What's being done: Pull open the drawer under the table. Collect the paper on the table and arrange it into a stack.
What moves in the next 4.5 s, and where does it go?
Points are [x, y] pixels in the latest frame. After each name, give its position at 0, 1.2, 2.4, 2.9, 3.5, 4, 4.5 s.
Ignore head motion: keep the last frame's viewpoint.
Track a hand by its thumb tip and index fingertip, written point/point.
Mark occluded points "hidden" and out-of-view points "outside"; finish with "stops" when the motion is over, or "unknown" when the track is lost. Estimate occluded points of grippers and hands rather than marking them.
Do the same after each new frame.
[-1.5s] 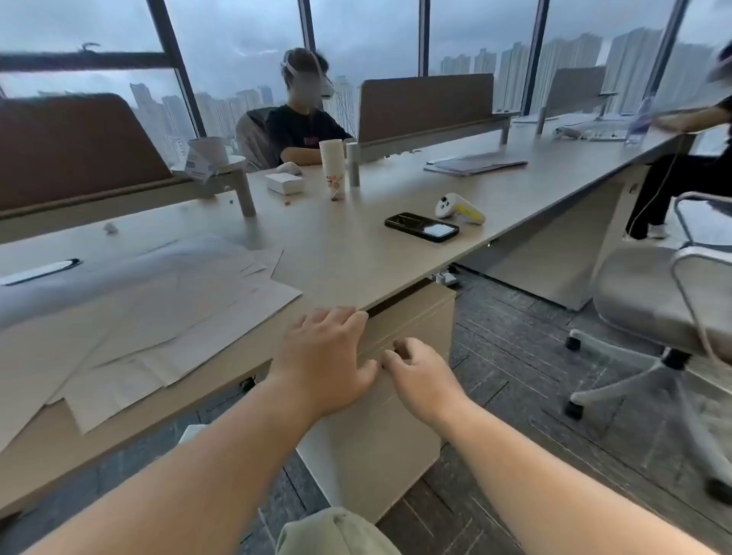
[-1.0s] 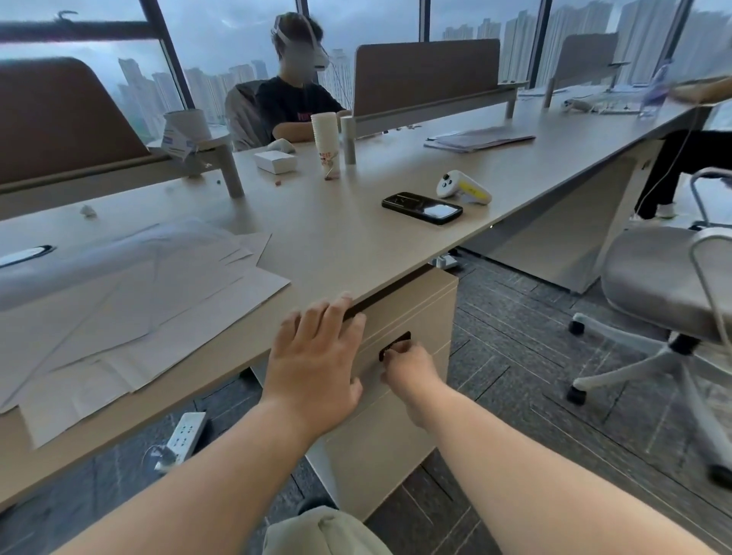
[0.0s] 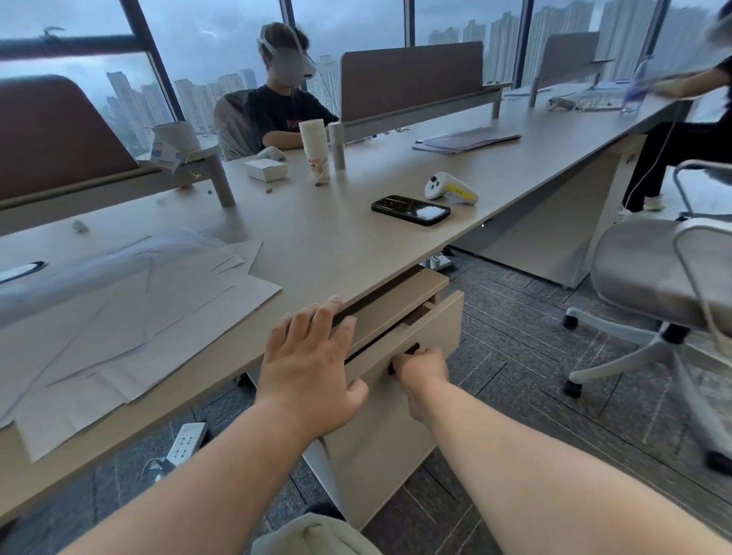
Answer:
light wooden drawer: [403, 341] [536, 487] hidden hidden hidden hidden hidden
stack of white paper sheets: [103, 315] [103, 315] [103, 315] outside [49, 311] [2, 326] outside
left hand: [360, 384]/[347, 324] [390, 377]/[360, 321] outside outside outside outside outside
right hand: [395, 361]/[406, 358] outside/[573, 531] outside/[5, 342] outside [30, 309]/[38, 296] [11, 307]/outside outside

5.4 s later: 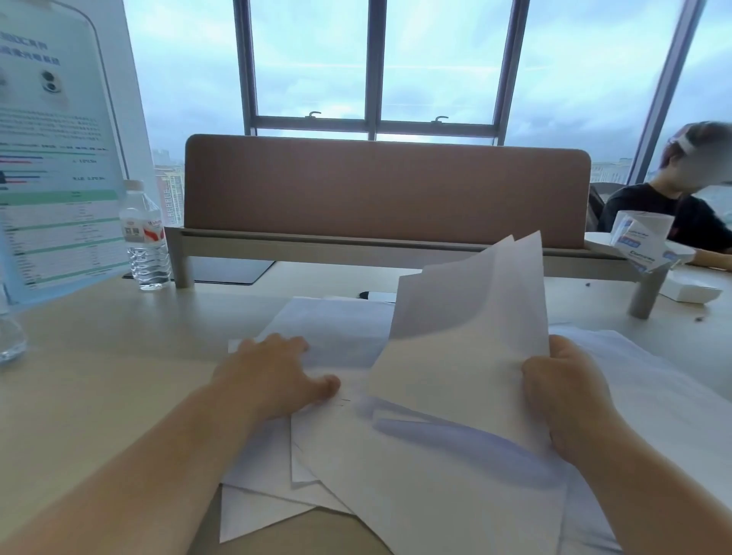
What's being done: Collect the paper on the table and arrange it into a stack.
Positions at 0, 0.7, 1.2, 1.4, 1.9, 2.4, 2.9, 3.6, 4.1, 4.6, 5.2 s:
stack of white paper sheets: [467, 343] [430, 387] [437, 382] [442, 369] [439, 383] [432, 377] [432, 361] [483, 317] [461, 313] [456, 309] [444, 321]
white paper sheet: [337, 338] [300, 339] hidden hidden hidden hidden hidden hidden hidden hidden hidden
white paper sheet: hidden hidden [326, 321] [335, 339] [318, 335] [322, 290] hidden hidden hidden hidden hidden
few white paper sheets: hidden hidden hidden hidden hidden hidden hidden [418, 467] [418, 502] [430, 493] [312, 358]
left hand: [339, 382]/[305, 349] [242, 312]/[247, 308] [363, 385]/[369, 382] [339, 376]/[309, 343] [264, 346]/[247, 348] [249, 315]/[253, 317] [331, 344]/[328, 357] [369, 375]/[337, 367] [401, 421]/[362, 378] [385, 399]/[359, 409] [273, 324]/[268, 351]
right hand: [532, 387]/[508, 355] [513, 390]/[483, 325] [475, 374]/[472, 378] [510, 394]/[492, 377] [509, 397]/[501, 385] [503, 375]/[495, 383] [513, 392]/[485, 370] [527, 378]/[516, 352] [502, 382]/[492, 354] [493, 377]/[487, 351] [509, 368]/[489, 344]

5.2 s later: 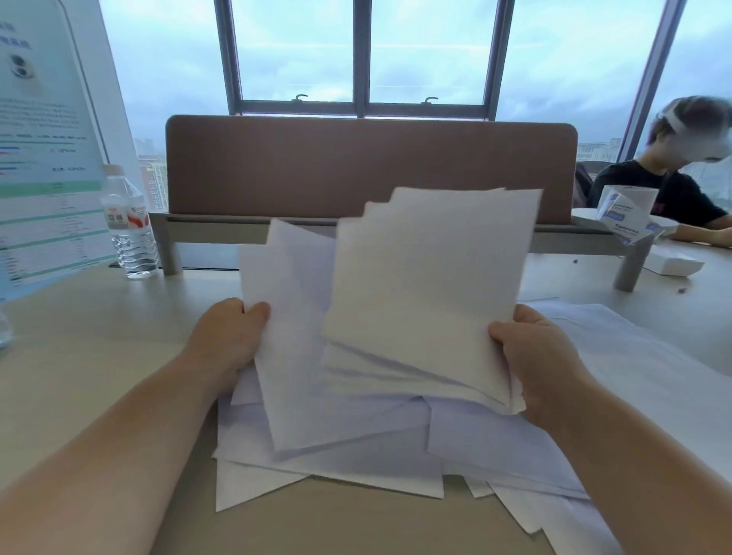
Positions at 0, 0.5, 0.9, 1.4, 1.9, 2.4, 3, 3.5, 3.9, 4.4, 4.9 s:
stack of white paper sheets: [432, 295] [373, 365] [318, 307] [286, 281] [260, 284] [395, 322] [381, 356] [330, 311] [338, 311] [350, 325] [339, 319]
white paper sheet: hidden hidden [500, 411] [482, 414] [460, 359] hidden hidden hidden hidden hidden hidden
white paper sheet: hidden hidden hidden hidden hidden hidden hidden [514, 425] [511, 431] [508, 433] [481, 345]
left hand: [263, 305]/[259, 332] [317, 351]/[312, 341] [271, 315]/[265, 306] [247, 305]/[237, 308] [215, 316]/[212, 303] [305, 316]/[312, 313] [326, 344]/[327, 338] [273, 300]/[270, 313] [282, 301]/[283, 309] [292, 309]/[297, 315] [284, 306]/[285, 317]
right hand: [496, 339]/[476, 316] [437, 351]/[424, 352] [458, 368]/[516, 355] [467, 370]/[536, 356] [520, 326]/[509, 323] [510, 314]/[511, 294] [472, 337]/[465, 316] [475, 367]/[518, 350] [460, 351]/[457, 335] [487, 365]/[530, 353] [532, 331]/[530, 340]

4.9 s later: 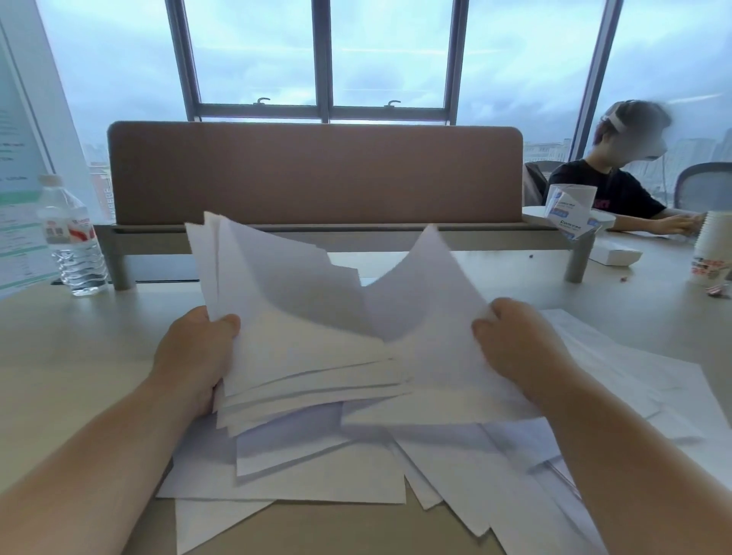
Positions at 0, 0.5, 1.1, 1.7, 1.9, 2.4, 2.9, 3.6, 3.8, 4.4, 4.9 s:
stack of white paper sheets: [297, 326] [273, 305] [348, 391] [287, 323] [291, 324] [288, 328] [282, 322] [301, 355] [308, 355] [333, 371] [333, 353]
white paper sheet: [437, 343] [467, 264] hidden hidden hidden hidden hidden hidden hidden hidden hidden
white paper sheet: hidden hidden hidden hidden hidden hidden [432, 319] [448, 245] [433, 257] hidden hidden
left hand: [239, 317]/[241, 327] [221, 317]/[225, 323] [302, 361]/[295, 354] [225, 331]/[232, 329] [228, 330]/[234, 329] [228, 329]/[234, 328] [229, 325]/[232, 324] [262, 332]/[270, 328] [262, 334]/[273, 328] [295, 354]/[288, 343] [267, 349]/[273, 333]
right hand: [485, 326]/[484, 335] [497, 318]/[487, 309] [420, 355]/[423, 369] [411, 373]/[456, 353] [425, 367]/[451, 370] [411, 378]/[434, 361] [473, 341]/[460, 318] [477, 282]/[465, 272] [449, 309]/[447, 298] [394, 354]/[368, 322] [448, 366]/[489, 349]

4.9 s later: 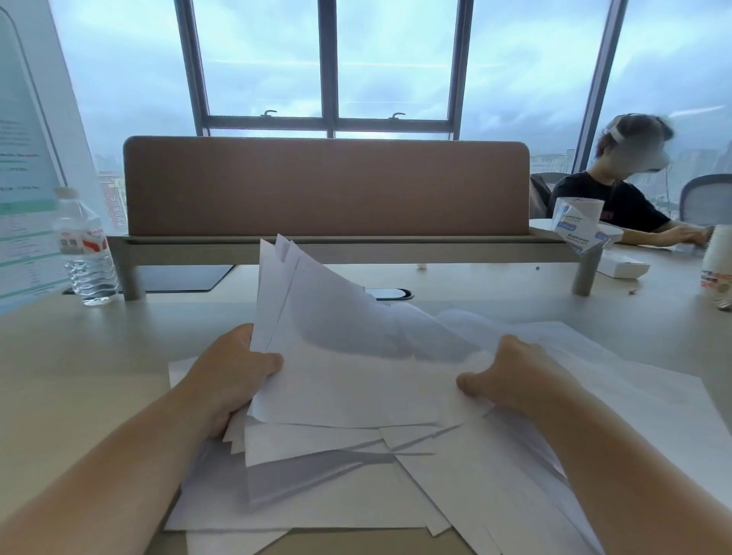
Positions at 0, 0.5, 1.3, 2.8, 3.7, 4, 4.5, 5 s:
stack of white paper sheets: [343, 366] [307, 342] [335, 377] [322, 309] [336, 326] [352, 339] [380, 367] [389, 360]
white paper sheet: [457, 349] [448, 289] hidden hidden hidden hidden hidden hidden
white paper sheet: hidden hidden hidden [499, 366] [485, 359] [494, 386] [487, 395] [544, 340]
left hand: [277, 362]/[283, 346] [253, 356]/[260, 341] [285, 336]/[286, 351] [283, 331]/[299, 324] [295, 340]/[297, 323] [300, 349]/[306, 333] [315, 357]/[327, 344] [317, 354]/[323, 347]
right hand: [459, 380]/[499, 363] [521, 322]/[511, 315] [406, 357]/[418, 374] [532, 384]/[560, 367] [550, 328]/[554, 351] [539, 327]/[535, 341] [514, 369]/[509, 378] [565, 296]/[556, 305]

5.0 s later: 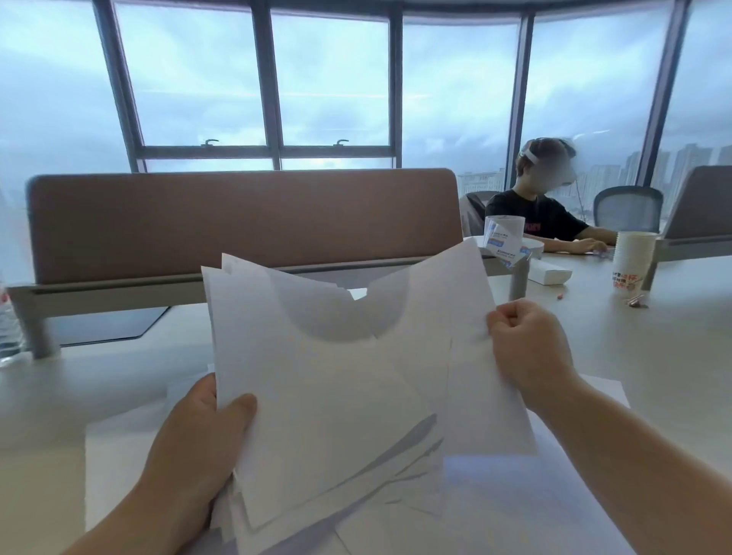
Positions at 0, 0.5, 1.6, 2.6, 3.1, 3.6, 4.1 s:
stack of white paper sheets: [332, 395] [337, 393] [344, 375] [359, 395] [371, 375] [368, 372] [364, 377]
left hand: [254, 398]/[260, 389] [253, 401]/[263, 391] [261, 375]/[273, 389] [195, 384]/[194, 411] [289, 443]/[304, 426] [338, 450]/[331, 462] [226, 401]/[207, 426]
right hand: [494, 311]/[488, 320] [448, 387]/[432, 371] [415, 407]/[392, 377] [429, 385]/[407, 361] [439, 380]/[424, 353] [434, 376]/[422, 356] [432, 373]/[414, 347]

